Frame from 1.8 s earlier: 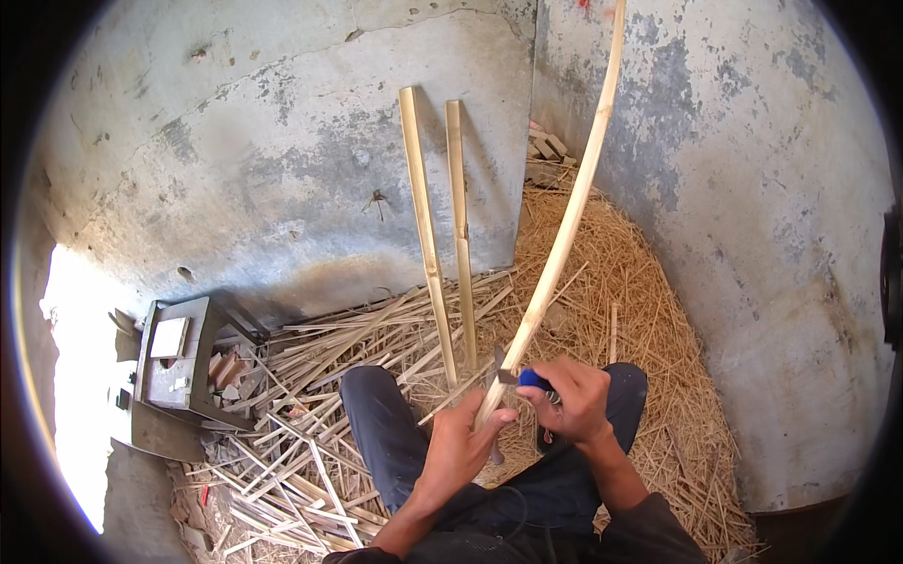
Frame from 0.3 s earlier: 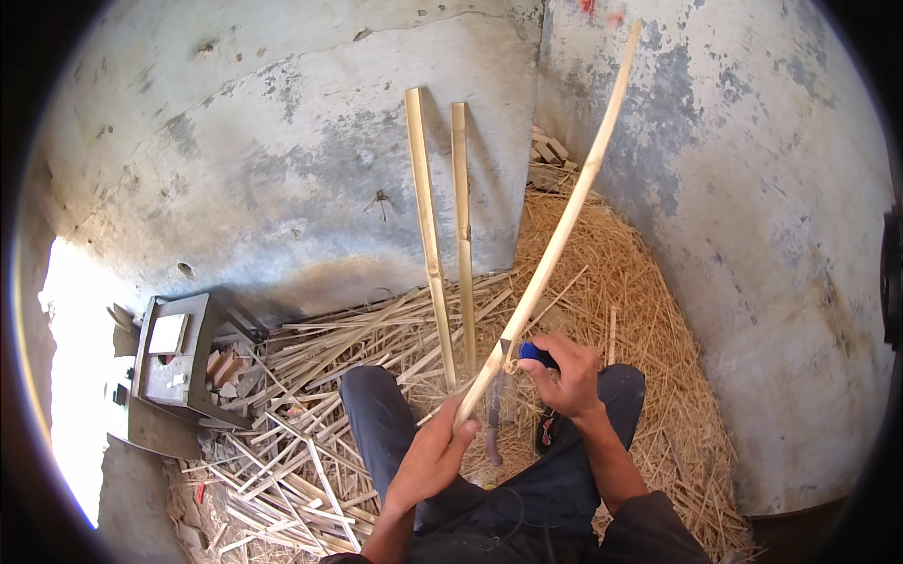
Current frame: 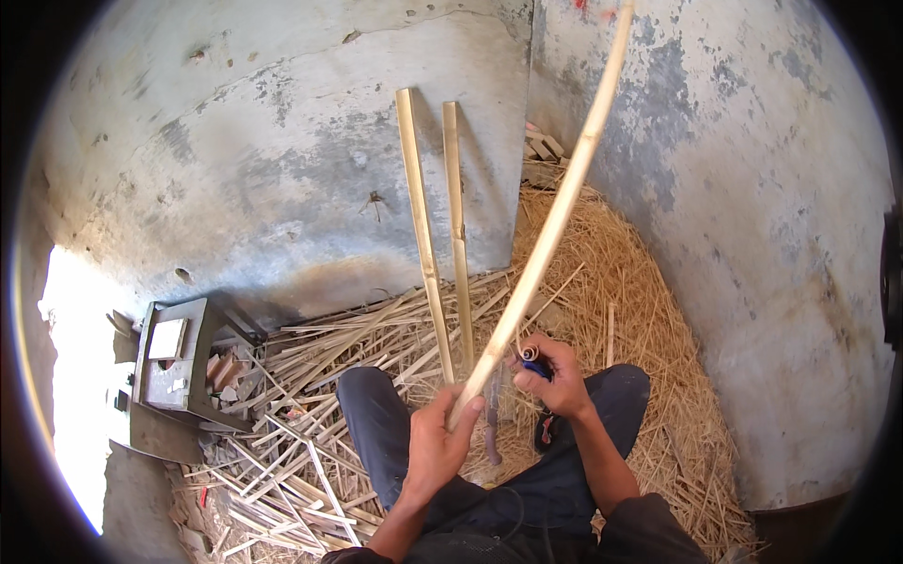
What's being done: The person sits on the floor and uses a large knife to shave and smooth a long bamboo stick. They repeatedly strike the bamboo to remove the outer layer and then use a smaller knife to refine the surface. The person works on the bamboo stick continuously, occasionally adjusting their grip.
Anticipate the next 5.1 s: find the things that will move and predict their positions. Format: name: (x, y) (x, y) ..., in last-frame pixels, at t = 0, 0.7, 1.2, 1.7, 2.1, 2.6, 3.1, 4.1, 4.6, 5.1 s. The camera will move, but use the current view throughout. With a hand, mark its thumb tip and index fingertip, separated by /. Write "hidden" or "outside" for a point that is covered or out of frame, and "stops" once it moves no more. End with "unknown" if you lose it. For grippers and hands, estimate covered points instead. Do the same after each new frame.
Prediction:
long curved bamboo strip: (560, 214) (512, 207) (515, 197) (518, 196) (495, 202) (486, 202) (526, 210) (554, 239) (549, 264) (540, 281)
small blue-handled knife: (535, 367) hidden hidden hidden (517, 454) stops
large machete knife: (491, 412) (491, 412) (494, 398) (497, 389) (497, 382) (596, 279) (411, 350) (418, 350) (426, 344) (472, 292)
left hand: (477, 400)/(471, 394) (454, 389)/(441, 381) (464, 391)/(461, 390) (464, 392)/(459, 386) (452, 383)/(454, 379) (462, 378)/(465, 376) (502, 402)/(472, 390) (480, 405)/(460, 412) (463, 422)/(449, 426) (444, 440)/(430, 449)
right hand: (515, 375)/(513, 360) (502, 442)/(510, 430) (481, 451)/(479, 443) (488, 439)/(493, 431) (505, 409)/(518, 400) (588, 395)/(579, 377) (528, 400)/(530, 372) (525, 381)/(519, 358) (528, 378)/(520, 358) (550, 348)/(544, 322)

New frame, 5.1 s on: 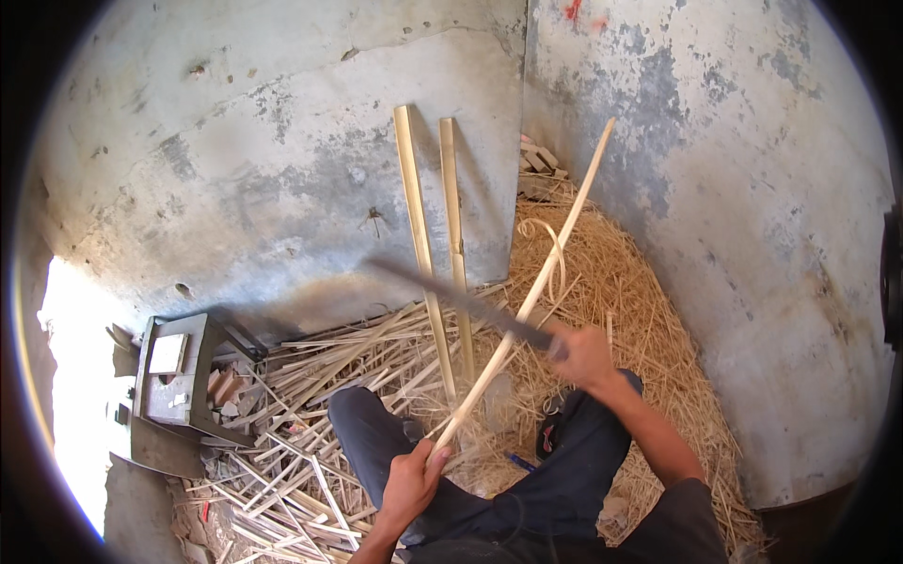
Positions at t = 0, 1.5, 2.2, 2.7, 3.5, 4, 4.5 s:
long curved bamboo strip: (536, 292) (563, 238) (571, 237) (571, 225) (547, 259) stops
large machete knife: (470, 305) (611, 248) (644, 218) (408, 392) (468, 289) (416, 373) (417, 371)
left hand: (447, 450)/(434, 460) (471, 424)/(455, 422) (470, 422)/(460, 433) (501, 414)/(479, 406) (480, 431)/(466, 434) (479, 421)/(466, 424) (482, 428)/(474, 427)
right hand: (548, 357)/(542, 332) (583, 308)/(565, 292) (613, 292)/(580, 291) (499, 421)/(527, 393) (528, 363)/(550, 348) (498, 404)/(520, 382) (504, 405)/(523, 384)

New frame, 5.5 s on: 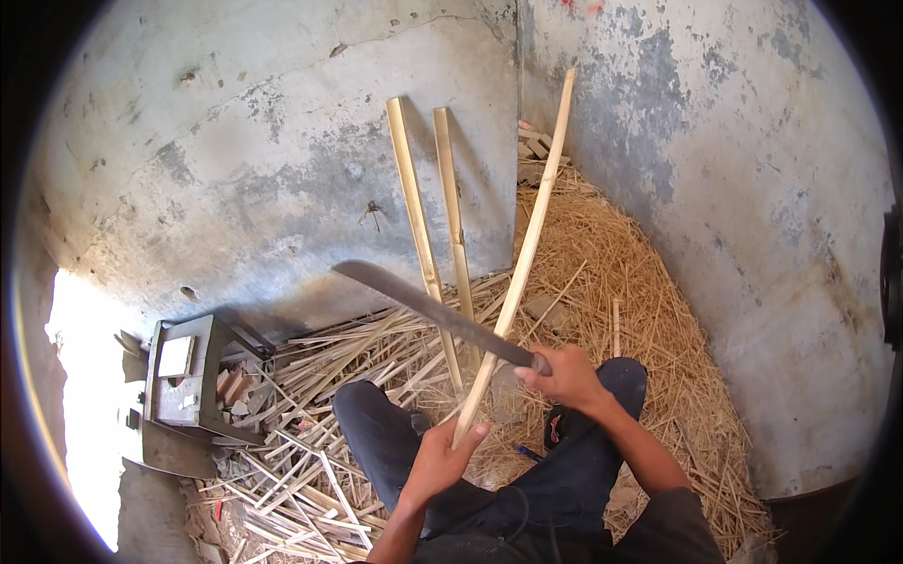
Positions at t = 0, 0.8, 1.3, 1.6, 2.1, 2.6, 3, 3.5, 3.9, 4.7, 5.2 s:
long curved bamboo strip: (526, 258) (536, 258) (530, 267) (533, 270) (527, 263) (521, 261) (526, 265) (525, 272) (525, 291) (523, 266) (529, 277)
large machete knife: (446, 319) (422, 373) (441, 343) (443, 348) (419, 372) (428, 346) (422, 363) (431, 343) (554, 222) (474, 285) (491, 268)
left hand: (486, 422)/(481, 434) (484, 423)/(475, 430) (479, 428)/(473, 433) (486, 428)/(478, 437) (482, 423)/(475, 432) (476, 429)/(469, 432) (473, 431)/(466, 434) (465, 445)/(459, 451) (462, 460)/(456, 476) (478, 434)/(472, 438) (479, 436)/(473, 450)
right hand: (512, 381)/(527, 367) (506, 397)/(522, 379) (513, 384)/(525, 367) (511, 390)/(527, 371) (500, 400)/(514, 379) (508, 383)/(521, 368) (505, 389)/(523, 369) (516, 365)/(534, 351) (579, 296)/(580, 307) (531, 355)/(541, 351) (541, 333)/(553, 327)

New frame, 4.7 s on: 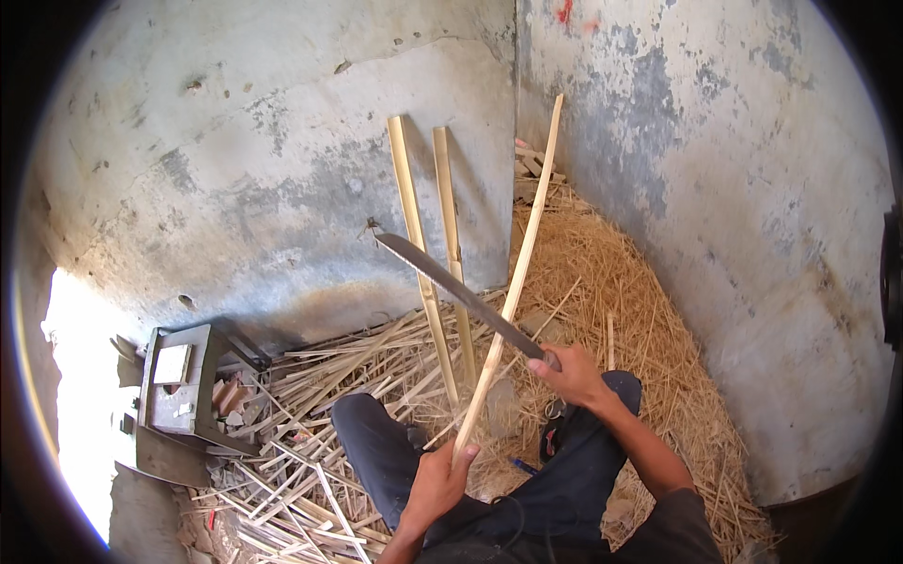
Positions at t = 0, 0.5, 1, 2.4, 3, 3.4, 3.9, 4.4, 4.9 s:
long curved bamboo strip: (518, 282) (523, 292) (511, 284) (529, 310) (519, 334) (542, 340) (559, 327) (536, 316) (529, 326)
large machete knife: (470, 300) (486, 284) (457, 320) (516, 250) (628, 234) (624, 227) (639, 224) (455, 340) (453, 337)
left hand: (474, 445)/(469, 449) (475, 447)/(469, 461) (483, 444)/(473, 468) (444, 474)/(423, 483) (391, 502)/(377, 493) (405, 486)/(380, 485) (475, 445)/(467, 445) (486, 432)/(480, 436) (481, 437)/(474, 445)
right hand: (525, 368)/(535, 364) (535, 347)/(546, 341) (514, 383)/(523, 372) (562, 317)/(574, 316) (628, 273)/(614, 289) (587, 290)/(575, 295) (599, 285)/(587, 302) (537, 386)/(556, 368) (535, 369)/(554, 356)

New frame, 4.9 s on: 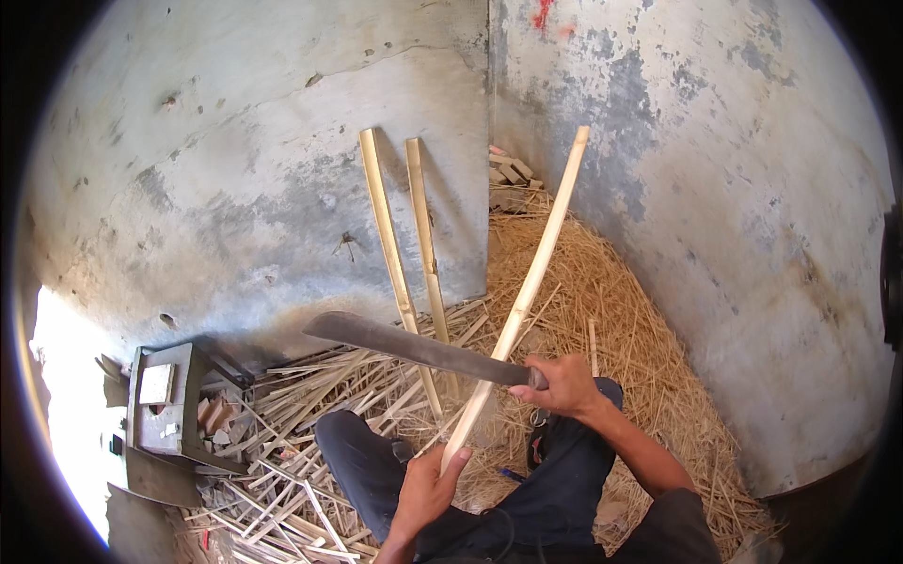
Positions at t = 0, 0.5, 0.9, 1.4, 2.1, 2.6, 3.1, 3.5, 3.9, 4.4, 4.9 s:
long curved bamboo strip: (506, 338) (496, 348) (501, 351) (494, 358) (492, 379) (484, 379) (481, 395) (481, 381) (493, 366) (495, 368) (488, 376)
large machete knife: (430, 352) (459, 290) (427, 356) (422, 364) (505, 262) (445, 340) (510, 252) (523, 304) (438, 343) (435, 350) (456, 314)
left hand: (464, 452)/(458, 459) (453, 462)/(446, 479) (449, 455)/(451, 480) (449, 458)/(448, 479) (440, 480)/(438, 497) (440, 472)/(434, 484) (434, 488)/(429, 502) (439, 479)/(439, 492) (448, 464)/(451, 488) stops
right hand: (515, 382)/(534, 367) (531, 346)/(542, 341) (508, 391)/(525, 378) (503, 382)/(517, 367) (539, 333)/(545, 332) (514, 377)/(529, 360) (548, 315)/(560, 325) (534, 341)/(545, 342) (511, 381)/(526, 375) (509, 385)/(523, 374) (515, 367)/(527, 361)

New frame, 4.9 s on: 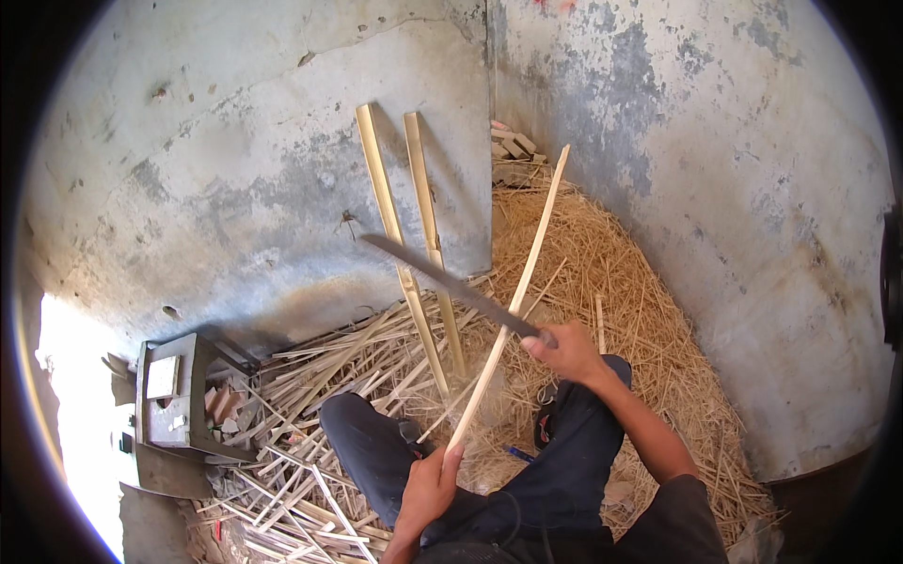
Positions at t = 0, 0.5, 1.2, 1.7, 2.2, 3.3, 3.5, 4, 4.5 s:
long curved bamboo strip: (495, 354) (497, 373) (500, 360) (483, 373) (486, 367) (528, 343) (529, 343) (523, 330) (507, 343)
large machete knife: (461, 290) (521, 229) (433, 342) (437, 344) (415, 369) (556, 217) (537, 220) (461, 269) (497, 234)
left hand: (461, 448)/(456, 464) (448, 475)/(444, 488) (461, 449)/(453, 457) (449, 458)/(440, 471) (450, 458)/(442, 469) (464, 460)/(454, 462) (450, 458)/(447, 479) (462, 453)/(454, 470) (456, 460)/(447, 471)
right hand: (523, 345)/(535, 338) (556, 295)/(564, 308) (508, 380)/(525, 368) (504, 372)/(531, 367) (490, 384)/(513, 373) (537, 334)/(543, 338) (536, 346)/(538, 342) (526, 363)/(532, 350) (551, 318)/(555, 303)

